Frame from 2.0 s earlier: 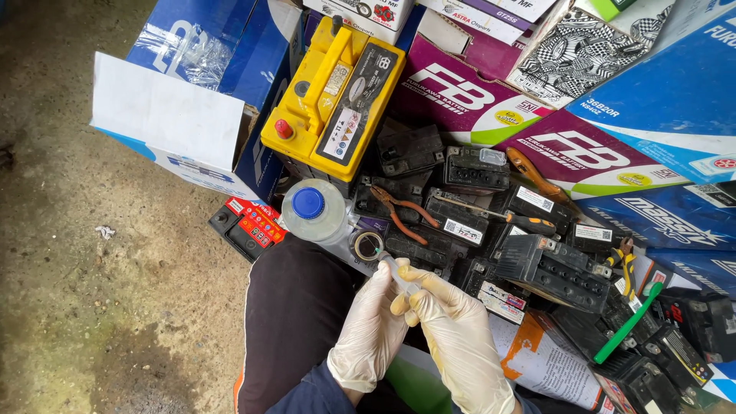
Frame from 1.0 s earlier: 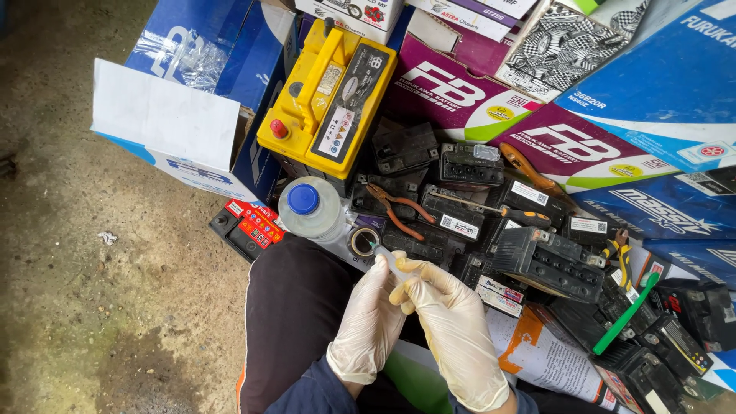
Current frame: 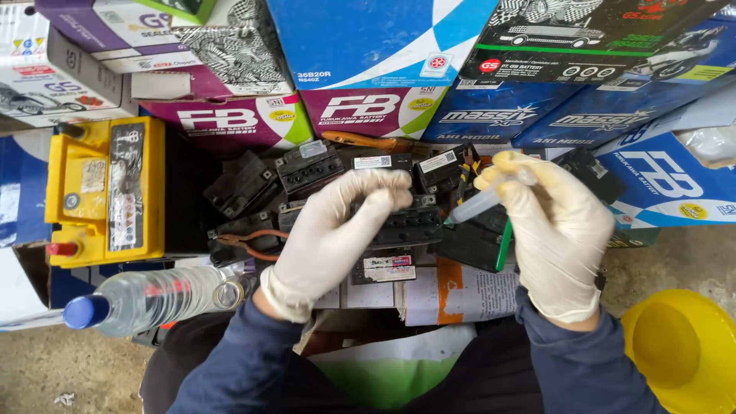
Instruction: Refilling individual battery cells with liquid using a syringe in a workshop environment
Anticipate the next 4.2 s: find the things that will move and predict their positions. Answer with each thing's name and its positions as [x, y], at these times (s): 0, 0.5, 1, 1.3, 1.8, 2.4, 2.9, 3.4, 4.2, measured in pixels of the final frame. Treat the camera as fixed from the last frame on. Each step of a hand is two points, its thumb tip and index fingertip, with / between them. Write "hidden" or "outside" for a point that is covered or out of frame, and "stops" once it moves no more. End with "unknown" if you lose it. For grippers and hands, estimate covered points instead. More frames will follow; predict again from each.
clear plastic syringe with needle: [488, 199] [469, 184] [446, 189] [442, 184] [438, 188] [434, 183] [434, 175] [432, 178] [435, 168]
left hand: [389, 196]/[405, 185] [402, 174]/[415, 169] [425, 185]/[439, 174] [441, 201]/[454, 183] [432, 180]/[432, 202] [433, 166]/[450, 180] [431, 155]/[443, 174] [416, 151]/[431, 163] [431, 157]/[455, 163]
right hand: [506, 185]/[510, 164] [483, 165]/[483, 151] [445, 178]/[441, 160] [445, 174]/[431, 159] [438, 172]/[426, 160] [438, 163]/[425, 153] [433, 152]/[428, 147] [437, 147]/[426, 143] [433, 139]/[425, 136]

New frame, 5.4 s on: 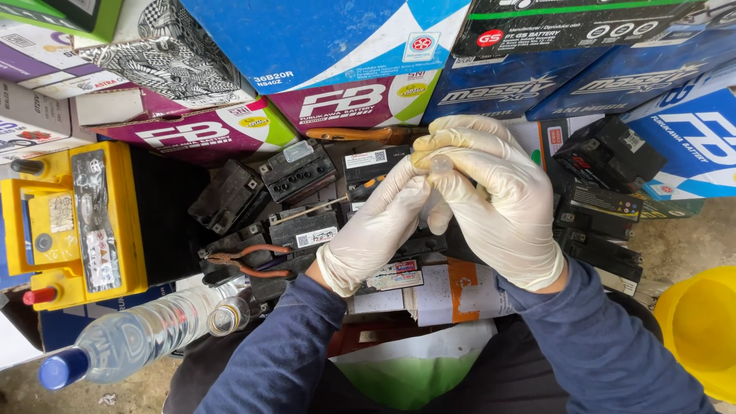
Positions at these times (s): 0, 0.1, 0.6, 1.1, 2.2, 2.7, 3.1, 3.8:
clear plastic syringe with needle: [434, 193] [437, 190] [446, 171] [445, 174] [382, 409] [319, 382] [324, 364] [271, 387]
left hand: [425, 184]/[456, 169] [426, 186]/[456, 184] [424, 191]/[463, 187] [428, 190]/[463, 190] outside/[395, 392] [243, 389]/[270, 342] [255, 364]/[281, 336] [244, 356]/[272, 332]
right hand: [432, 163]/[424, 158] [438, 157]/[438, 153] [450, 123]/[437, 120] [452, 131]/[434, 122] [435, 329]/[366, 331] [347, 384]/[320, 368] [373, 356]/[378, 353] outside/[262, 361]

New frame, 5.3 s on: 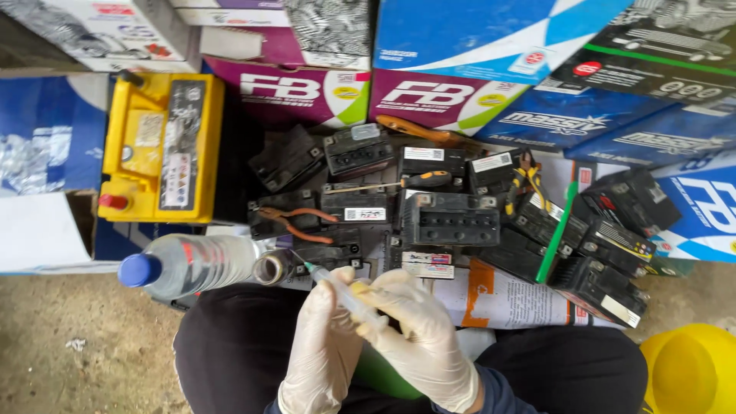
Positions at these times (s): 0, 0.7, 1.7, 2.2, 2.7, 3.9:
clear plastic syringe with needle: [347, 299] [552, 200] [496, 182] [489, 182] [486, 185] [478, 171]
left hand: [324, 286]/[354, 273] [463, 159]/[477, 157] [481, 202]/[491, 187] [481, 206]/[484, 190] [486, 173]/[504, 177] [479, 147]/[494, 155]
right hand: [363, 320]/[359, 292] [597, 189]/[581, 158] [503, 173]/[495, 135] [496, 171]/[480, 156] [493, 169]/[473, 150] [492, 141]/[470, 133]

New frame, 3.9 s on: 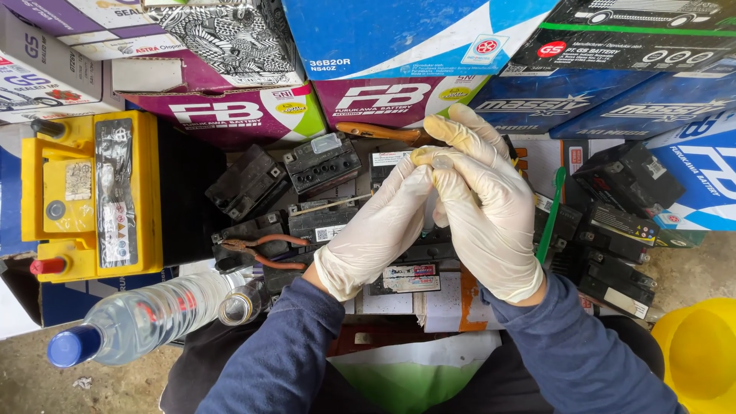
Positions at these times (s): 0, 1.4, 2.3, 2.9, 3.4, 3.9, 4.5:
clear plastic syringe with needle: [434, 195] [465, 180] [474, 169] [464, 186] [493, 385] outside [306, 392]
left hand: [429, 170]/[450, 176] [450, 193]/[459, 209] [452, 199]/[479, 194] [452, 211]/[475, 212] outside/[514, 391] outside/[292, 408] [264, 360]/[295, 335]
right hand: [444, 161]/[421, 151] [484, 141]/[454, 133] [504, 119]/[472, 110] [588, 230]/[583, 165] [499, 366]/[486, 290] outside/[339, 370] outside/[290, 359]

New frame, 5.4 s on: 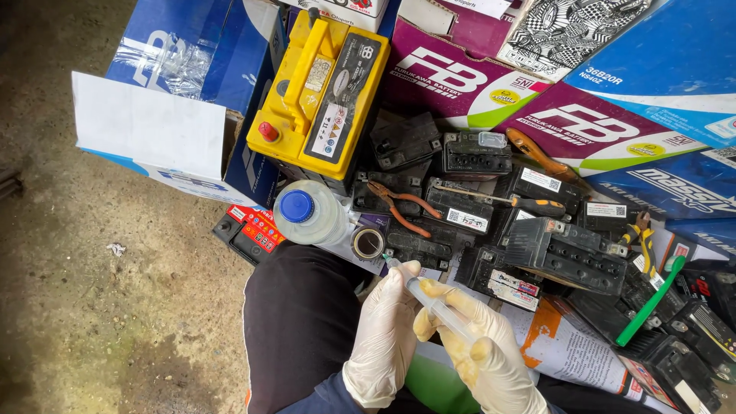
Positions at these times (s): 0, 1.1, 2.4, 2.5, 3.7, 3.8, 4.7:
clear plastic syringe with needle: [432, 305] [451, 299] [665, 239] [666, 236] [649, 232] [652, 231] [655, 211]
left hand: [393, 275]/[415, 267] [427, 273]/[459, 279] [641, 167]/[647, 174] [642, 175]/[652, 176] [633, 249]/[647, 237] [637, 249]/[647, 239] [644, 232]/[652, 219]
right hand: [482, 346]/[420, 288] [459, 333]/[474, 289] [676, 234]/[677, 215] [686, 228]/[661, 213] [668, 227]/[657, 213] [676, 225]/[657, 209] [677, 195]/[670, 181]

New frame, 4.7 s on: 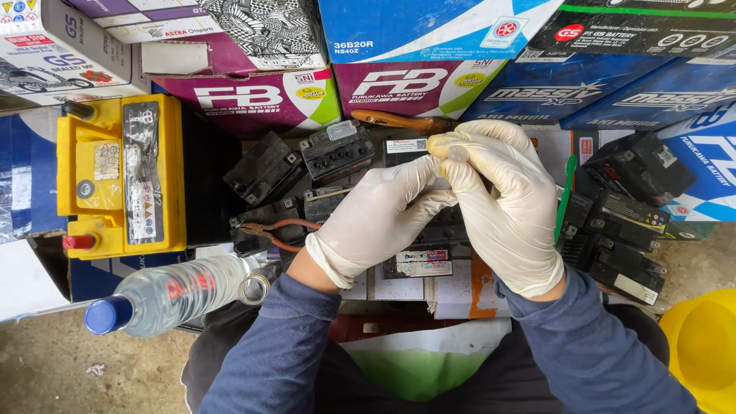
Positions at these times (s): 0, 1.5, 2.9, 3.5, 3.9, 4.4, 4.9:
clear plastic syringe with needle: [446, 173] [442, 182] [459, 178] [465, 163] [484, 153] [510, 201] [511, 386]
left hand: [451, 195]/[457, 177] [441, 158]/[437, 192] [459, 173]/[458, 205] [456, 171]/[456, 206] [461, 175]/[503, 177] [477, 207]/[512, 203] [525, 391]/[562, 397]
right hand: [449, 153]/[439, 140] [453, 146]/[439, 142] [470, 152]/[456, 144] [491, 121]/[469, 125] [517, 88]/[496, 90] [535, 188]/[526, 147] outside/[544, 272]

